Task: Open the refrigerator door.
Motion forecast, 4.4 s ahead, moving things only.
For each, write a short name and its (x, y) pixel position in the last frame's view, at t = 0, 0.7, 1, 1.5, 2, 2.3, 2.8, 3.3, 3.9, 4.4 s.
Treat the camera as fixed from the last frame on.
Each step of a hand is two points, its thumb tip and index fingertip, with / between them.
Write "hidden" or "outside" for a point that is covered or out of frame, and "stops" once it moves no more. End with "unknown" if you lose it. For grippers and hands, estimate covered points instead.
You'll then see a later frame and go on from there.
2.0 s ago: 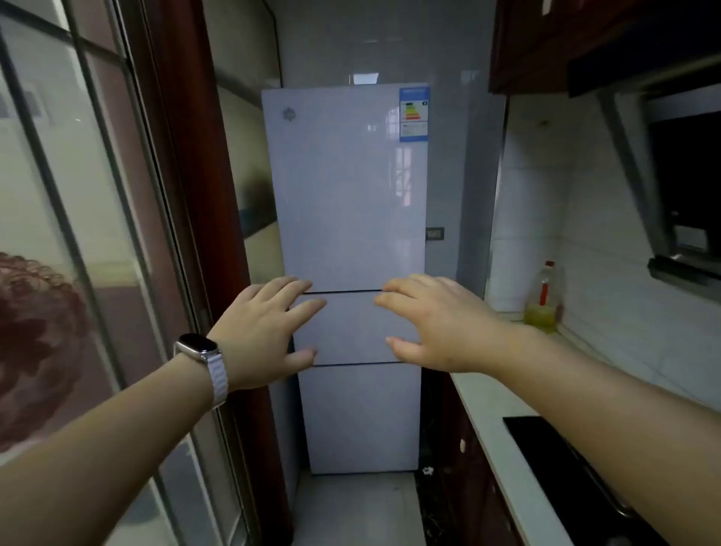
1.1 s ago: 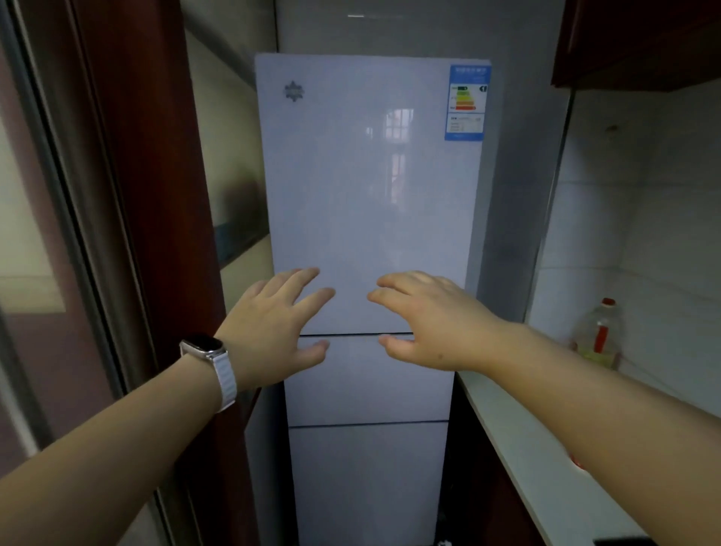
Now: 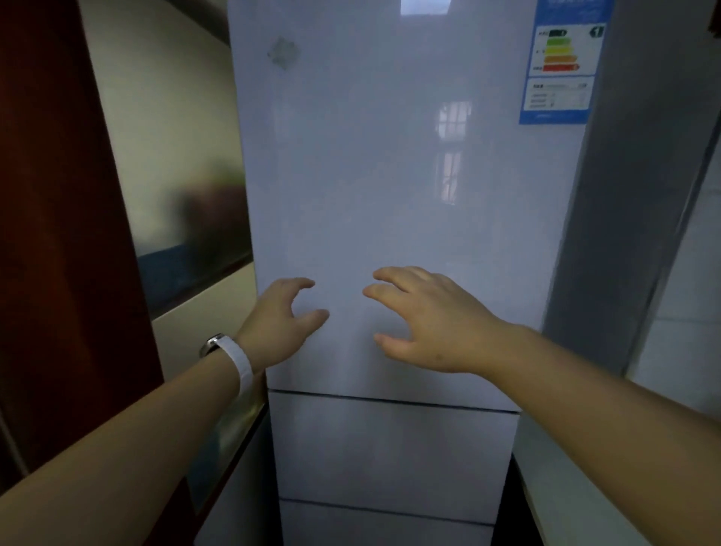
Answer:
white upper refrigerator door: (406, 191) (407, 204) (407, 204) (410, 203) (405, 208) (401, 207) (412, 229) (434, 237) (554, 310) (714, 295)
left hand: (325, 306)/(311, 278) (293, 264)/(256, 262) (293, 268)/(264, 265) (292, 268)/(264, 269) (281, 283)/(246, 286) (269, 312)/(228, 284) (261, 382)/(231, 334) (292, 490)/(274, 351) outside/(545, 509) outside
right hand: (376, 334)/(366, 286) (310, 296)/(304, 261) (304, 293)/(298, 258) (292, 298)/(288, 260) (284, 315)/(279, 270) (293, 354)/(287, 298) (286, 527)/(282, 412) outside/(311, 467) unknown

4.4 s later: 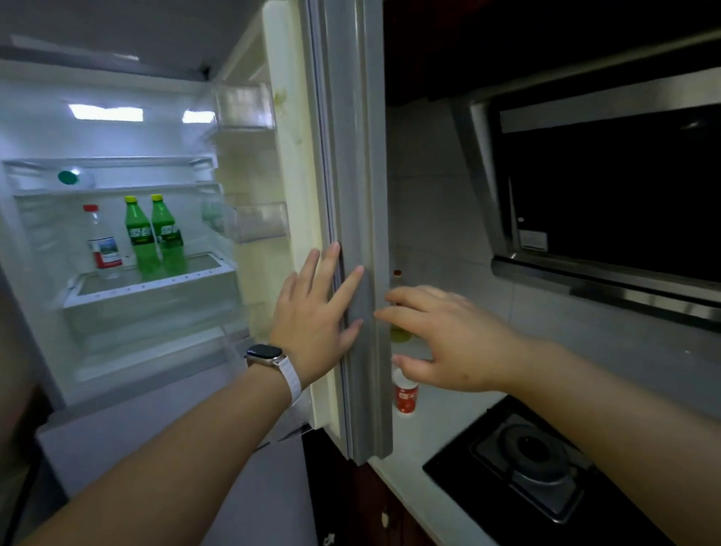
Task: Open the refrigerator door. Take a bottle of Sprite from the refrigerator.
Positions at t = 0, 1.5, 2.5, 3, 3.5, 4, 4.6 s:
white upper refrigerator door: (304, 225) (320, 207) (335, 219) stops
left hand: (357, 324)/(354, 267) (423, 289)/(437, 239) (385, 299)/(389, 259) (268, 320)/(256, 287) (160, 323)/(151, 295) (130, 319)/(122, 298) (124, 286)/(113, 272)
right hand: (390, 356)/(373, 307) (475, 304)/(454, 269) (441, 302)/(418, 266) (329, 324)/(307, 291) (220, 308)/(206, 279) (172, 308)/(164, 283) (140, 289)/(135, 269)

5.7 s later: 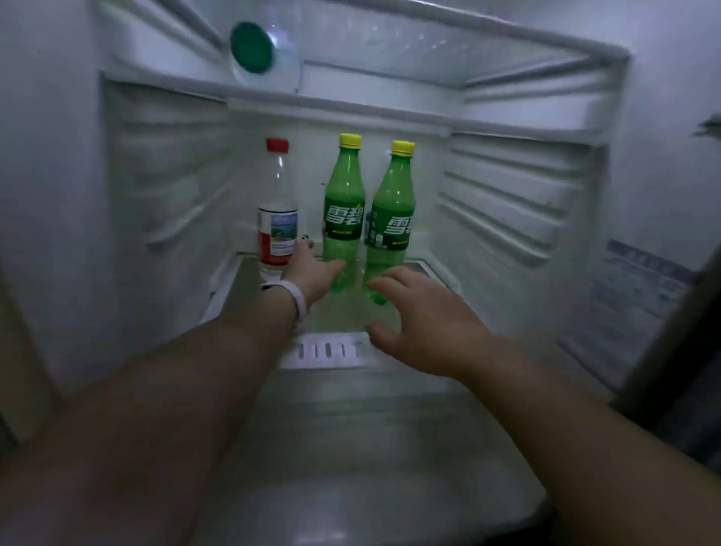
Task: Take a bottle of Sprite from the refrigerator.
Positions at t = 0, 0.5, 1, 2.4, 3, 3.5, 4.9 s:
green Sprite bottle with yellow cap: (344, 215) (341, 216) (333, 239) hidden hidden hidden hidden
left hand: (345, 261)/(313, 245) (361, 263)/(339, 246) (355, 298)/(333, 269) unknown
right hand: (364, 324)/(366, 275) (372, 326)/(372, 283) (382, 335)/(378, 276) unknown

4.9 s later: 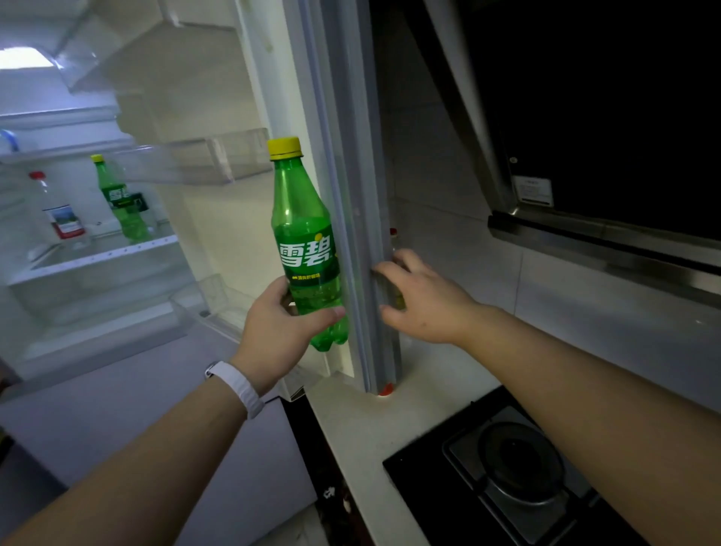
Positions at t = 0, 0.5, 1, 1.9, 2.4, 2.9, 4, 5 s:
white upper refrigerator door: (248, 169) (251, 171) (224, 204) (109, 204) (87, 198) (89, 202) (99, 197) (106, 196)
green Sprite bottle with yellow cap: (306, 248) (237, 243) outside outside outside outside outside outside
left hand: (340, 314)/(320, 282) (276, 329)/(254, 285) (20, 447)/(22, 375) outside outside outside outside outside
right hand: (377, 307)/(375, 263) (336, 336)/(333, 287) (205, 419)/(200, 360) outside outside outside outside (6, 299)/outside

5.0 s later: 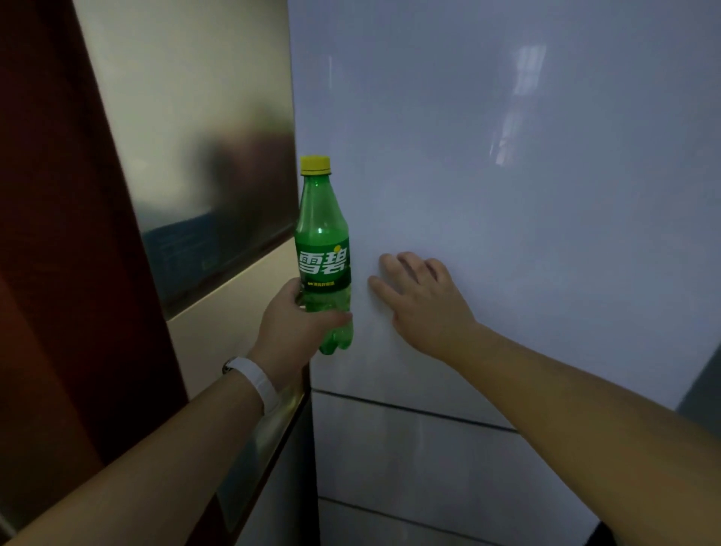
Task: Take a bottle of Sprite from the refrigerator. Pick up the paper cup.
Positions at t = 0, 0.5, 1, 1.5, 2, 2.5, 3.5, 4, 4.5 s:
white upper refrigerator door: (501, 197) (501, 205) (597, 431) (597, 431) (597, 431) (597, 431) (597, 431) (597, 431) hidden
green Sprite bottle with yellow cap: (323, 258) (361, 248) (513, 299) outside outside outside outside outside outside
left hand: (349, 316)/(328, 282) (383, 320)/(372, 284) (520, 386)/(518, 339) outside outside outside outside outside outside
right hand: (406, 308)/(385, 281) (453, 337)/(445, 296) (622, 429)/(630, 363) outside outside outside outside outside unknown

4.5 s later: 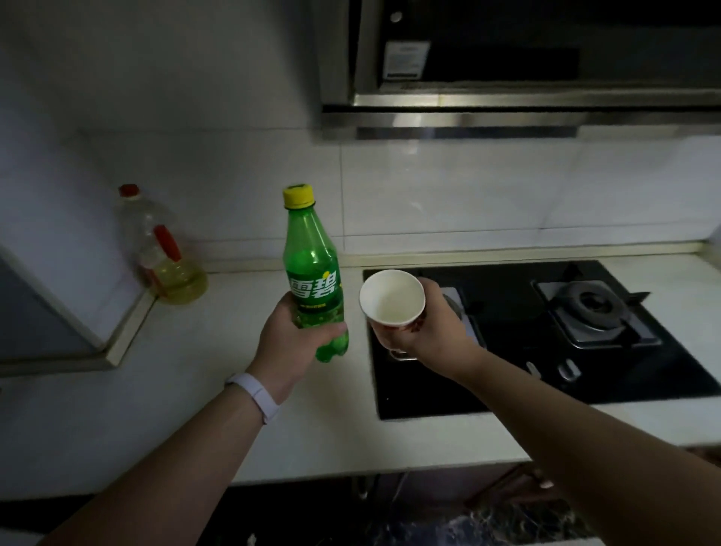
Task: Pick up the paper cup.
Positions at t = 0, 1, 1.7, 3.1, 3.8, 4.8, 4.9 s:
green Sprite bottle with yellow cap: (313, 277) outside outside outside outside outside outside
red and white paper cup: (393, 308) outside outside outside outside outside outside
left hand: (343, 328)/(325, 296) outside outside outside outside outside outside
right hand: (375, 327)/(404, 279) outside outside outside outside outside outside

